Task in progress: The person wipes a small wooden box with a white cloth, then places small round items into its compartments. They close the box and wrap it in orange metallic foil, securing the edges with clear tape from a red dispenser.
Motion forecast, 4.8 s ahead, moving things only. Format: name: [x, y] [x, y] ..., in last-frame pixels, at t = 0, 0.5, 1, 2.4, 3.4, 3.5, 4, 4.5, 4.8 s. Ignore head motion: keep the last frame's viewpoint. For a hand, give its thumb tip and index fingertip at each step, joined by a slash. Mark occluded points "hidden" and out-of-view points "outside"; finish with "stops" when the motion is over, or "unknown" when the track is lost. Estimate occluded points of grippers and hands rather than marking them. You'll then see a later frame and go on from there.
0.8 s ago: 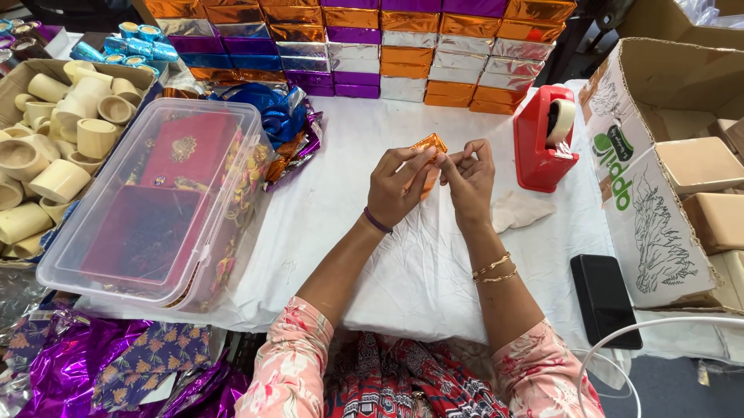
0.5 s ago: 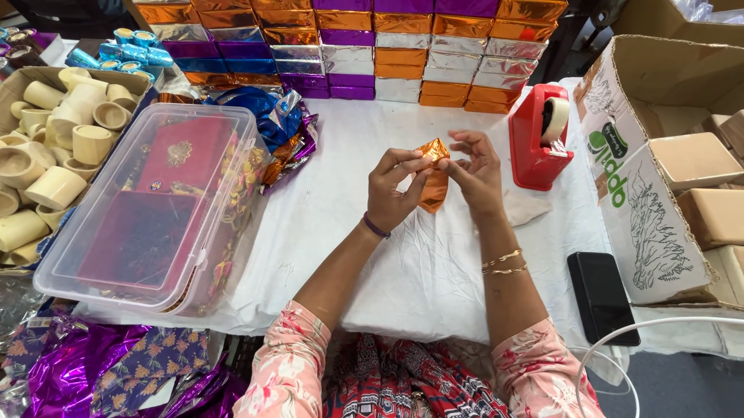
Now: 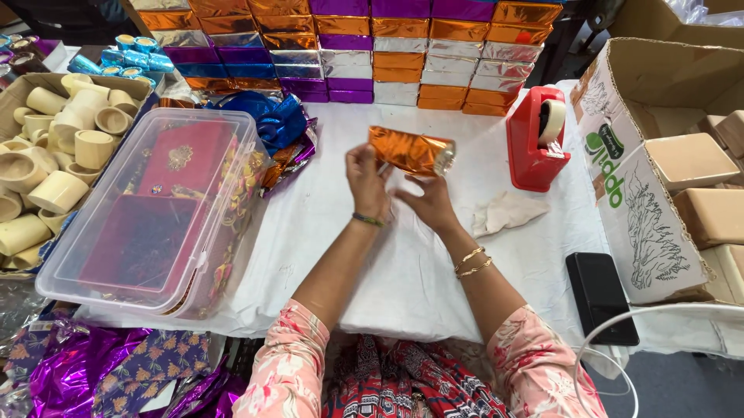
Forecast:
orange foil-wrapped box: [412, 151] [428, 169] [411, 187] [415, 175] [416, 181] [414, 183] [415, 179] [421, 177] [422, 176]
left hand: [366, 148]/[367, 146] [393, 163]/[398, 137] [394, 185]/[419, 149] [411, 170]/[410, 160] [410, 166]/[414, 162] [411, 169]/[413, 165] [416, 174]/[418, 169] stops
right hand: [396, 195]/[412, 155] [432, 185]/[438, 153] [416, 200]/[416, 173] [419, 177]/[427, 162] [427, 169]/[426, 161] [424, 177]/[425, 164] [423, 175]/[423, 162] [573, 149]/[579, 144] [564, 143]/[568, 147]

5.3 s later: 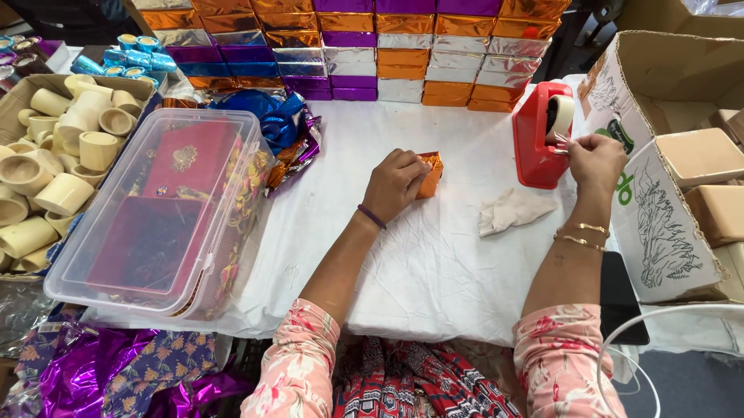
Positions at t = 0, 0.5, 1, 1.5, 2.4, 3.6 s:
orange foil-wrapped box: [429, 175] [427, 174] [428, 173] [425, 170] [423, 170] [424, 158]
piece of clear tape: hidden hidden [582, 156] [558, 179] [438, 163] hidden
left hand: [426, 173]/[426, 169] [425, 171]/[425, 167] [426, 171]/[426, 167] [423, 168]/[424, 164] [428, 170]/[418, 144] [421, 162]/[417, 142]
right hand: [570, 144]/[572, 146] [573, 141]/[583, 139] [569, 157]/[595, 146] [562, 168]/[568, 166] [434, 161]/[457, 155] [430, 170]/[450, 174]

